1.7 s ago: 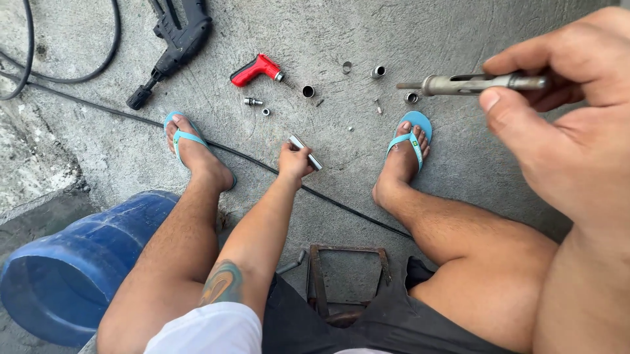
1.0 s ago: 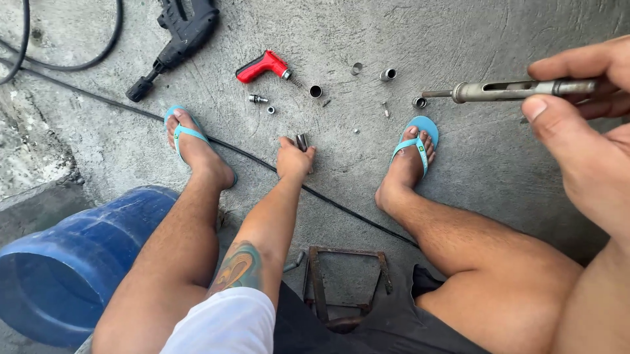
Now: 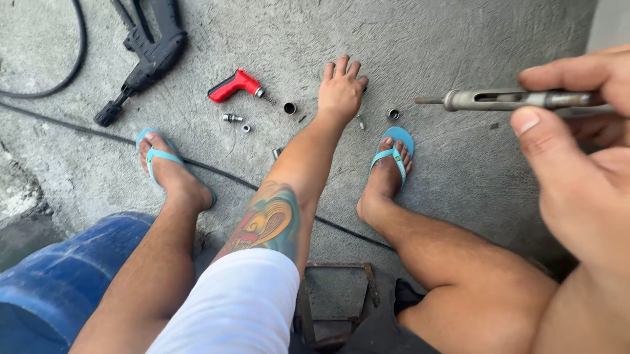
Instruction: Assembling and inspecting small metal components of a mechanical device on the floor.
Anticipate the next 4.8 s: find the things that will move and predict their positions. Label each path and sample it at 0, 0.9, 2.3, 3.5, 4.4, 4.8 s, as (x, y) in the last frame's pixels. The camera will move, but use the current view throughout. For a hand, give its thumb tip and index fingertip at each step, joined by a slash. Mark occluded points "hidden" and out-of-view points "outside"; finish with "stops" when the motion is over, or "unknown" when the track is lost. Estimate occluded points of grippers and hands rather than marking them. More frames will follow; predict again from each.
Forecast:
slotted steel shaft with thin pin: (502, 100) (230, 327) (262, 209) (211, 200) (185, 211) (191, 222)
chrome sleeve with threaded end: (362, 84) hidden hidden hidden outside hidden
left hand: (359, 87)/(363, 81) outside/(240, 276) (196, 248)/(159, 217) (179, 284)/(176, 210) (51, 170)/(55, 106) (52, 200)/(11, 146)
right hand: (526, 116)/(537, 100) (258, 327)/(219, 310) (313, 240)/(280, 199) (236, 198)/(229, 131) (196, 251)/(192, 210) (197, 233)/(217, 219)

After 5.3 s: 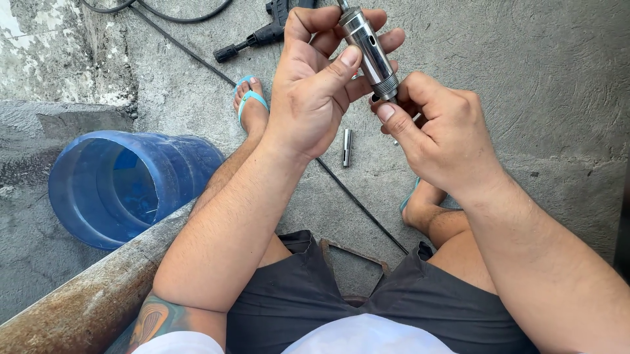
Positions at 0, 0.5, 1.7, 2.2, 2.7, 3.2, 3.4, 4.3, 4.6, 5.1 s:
slotted steel shaft with thin pin: (345, 7) (349, 5) (344, 16) (341, 15) (397, 90) (400, 88) (403, 85) (376, 70) (267, 9) outside
chrome sleeve with threaded end: (370, 54) (373, 56) (372, 61) (370, 56) (365, 52) (366, 50) (367, 49) (343, 46) (316, 37) (286, 12)
long slotted chrome tube: (348, 148) (348, 148) (348, 148) (348, 148) (348, 148) (348, 148) (348, 148) (348, 148) (340, 143) (320, 96)
left hand: (350, 52)/(339, 24) (355, 53)/(339, 21) (354, 56)/outside (352, 54)/outside (345, 48)/outside (343, 46)/outside (343, 46)/outside (311, 34)/outside (288, 34)/outside (259, 14)/outside
right hand: (380, 107)/(395, 113) (380, 109)/(388, 111) (385, 109)/(401, 114) (389, 106)/(406, 109) (392, 103)/(401, 101) (395, 100)/(402, 98) (398, 96)/(403, 93) (372, 144)/(375, 144) (336, 164)/(358, 156) (343, 114)/(352, 97)

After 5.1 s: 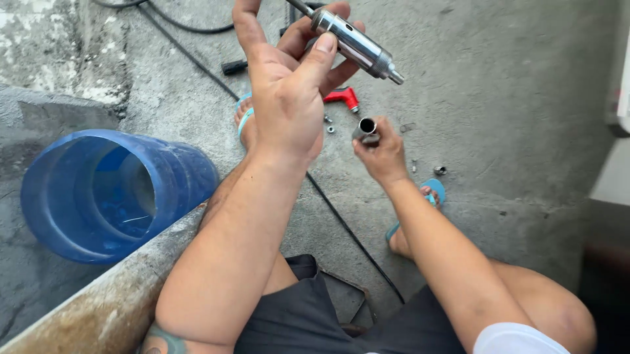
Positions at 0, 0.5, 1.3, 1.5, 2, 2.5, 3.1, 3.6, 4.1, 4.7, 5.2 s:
slotted steel shaft with thin pin: (307, 11) (377, 29) (314, 18) (340, 26) (385, 47) (392, 52) (345, 25) (348, 31) (349, 34) (357, 38) (367, 39)
chrome sleeve with threaded end: (352, 44) (428, 90) (377, 55) (395, 66) (411, 74) (415, 75) (387, 60) (402, 69) (401, 72) (405, 76) (411, 82)
long slotted chrome tube: (367, 131) (558, 248) outside outside outside outside (626, 182) (595, 150) (609, 213) (618, 215) outside
left hand: (326, 42)/outside (393, 81)/outside (350, 62)/outside (362, 67)/outside (398, 87)/(346, 15) (396, 84)/(354, 21) (360, 60)/(299, 0) (360, 59)/(301, 7) (359, 60)/(307, 3) (367, 63)/(317, 0) (371, 68)/(326, 3)
right hand: (354, 140)/(366, 125) (437, 134)/(472, 117) (465, 136)/(481, 111) (468, 141)/(480, 109) (444, 148)/(457, 115) (448, 147)/(458, 116) (449, 141)/(462, 109) (533, 119)/(527, 87) (467, 127)/(454, 103) (465, 131)/(453, 104) (447, 152)/(449, 106)

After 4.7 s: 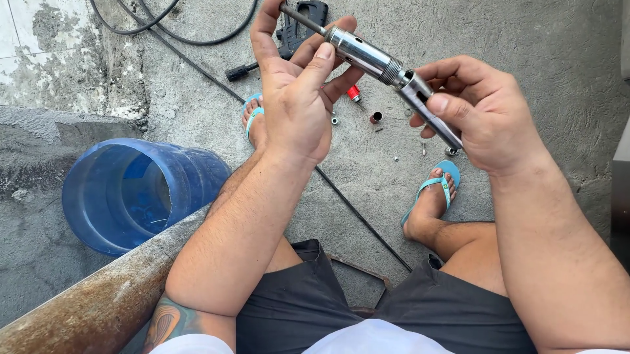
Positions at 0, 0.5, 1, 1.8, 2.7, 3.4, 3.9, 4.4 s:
slotted steel shaft with thin pin: (315, 28) (324, 27) (331, 23) (329, 22) (279, 27) (330, 42) (340, 45) (326, 35)
chrome sleeve with threaded end: (365, 56) (371, 61) (373, 61) (367, 57) (329, 43) (356, 50) (365, 52) (352, 48)
long slotted chrome tube: (431, 112) (424, 107) (423, 112) (413, 121) (448, 63) (418, 76) (428, 72) (414, 79)
left hand: (326, 48)/(276, 1) (330, 53)/(283, 1) (337, 49)/(290, 5) (351, 59)/outside (308, 40)/(254, 11) (340, 55)/(298, 18) (355, 65)/(309, 32) (342, 61)/(292, 18)
right hand: (432, 101)/(420, 78) (419, 123)/(416, 80) (425, 116)/(413, 85) (417, 107)/(400, 80) (459, 69)/(492, 42) (410, 96)/(456, 70) (425, 87)/(459, 53) (405, 100)/(453, 69)

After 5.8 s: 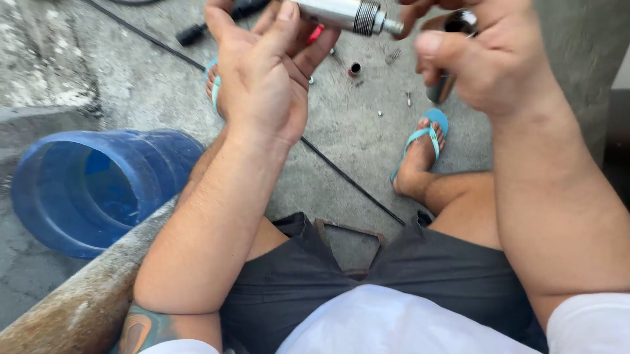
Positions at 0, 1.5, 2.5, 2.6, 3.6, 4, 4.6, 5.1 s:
slotted steel shaft with thin pin: (391, 27) (344, 76) (348, 74) (355, 66) (342, 63) (343, 46) (360, 59) (354, 65)
chrome sleeve with threaded end: (340, 13) (386, 53) (404, 44) (414, 34) (399, 31) (417, 1) (416, 13) (423, 16)
long slotted chrome tube: (450, 59) (466, 57) (474, 64) (472, 63) (456, 61) (442, 54) (440, 59) (445, 63)
left hand: (284, 12)/outside (367, 88)/(354, 56) (372, 86)/(353, 53) (362, 79)/(352, 34) (369, 71)/(350, 44) (359, 66)/(341, 30) (359, 73)/(358, 46) (358, 79)/(342, 55)
right hand: (429, 41)/(416, 18) (437, 29)/(443, 26) (468, 14)/(470, 15) (484, 13)/(486, 12) (462, 21)/(471, 6) (428, 34)/(458, 9) (449, 23)/(454, 12) (446, 19)/(452, 11)

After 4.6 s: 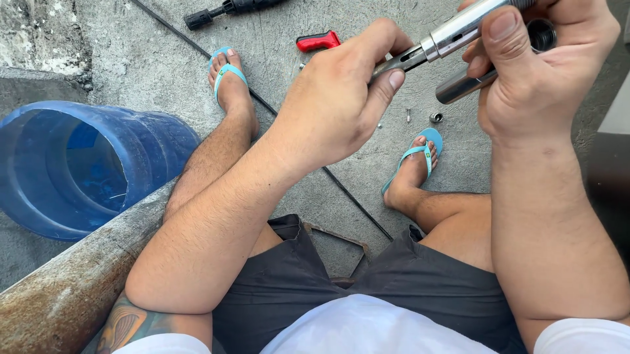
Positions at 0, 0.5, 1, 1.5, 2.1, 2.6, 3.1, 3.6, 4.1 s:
slotted steel shaft with thin pin: (404, 62) (398, 67) (397, 65) (400, 73) (471, 63) (456, 64) (460, 72) (462, 70) (469, 59)
chrome sleeve with threaded end: (467, 25) (475, 29) (469, 40) (485, 40) (415, 85) (396, 87) (401, 86) (405, 78) (409, 74)
long slotted chrome tube: (482, 75) (488, 79) (475, 90) (490, 86) (466, 96) (459, 101) (502, 88) (504, 90) (510, 93)
left hand: (400, 77)/(404, 49) (399, 83)/(390, 55) (406, 75)/(390, 60) (418, 81)/(417, 67) (396, 124)/(406, 39) (404, 111)/(398, 51) (395, 106)/(396, 77) (395, 106)/(390, 73) (400, 103)/(399, 65)
right hand: (502, 40)/(503, 30) (502, 36)/(503, 29) (487, 55)/(507, 47) (497, 59)/(520, 39) (419, 110)/(470, 48) (421, 101)/(441, 59) (449, 72)/(457, 54) (465, 80)/(467, 60) (470, 68)/(495, 63)

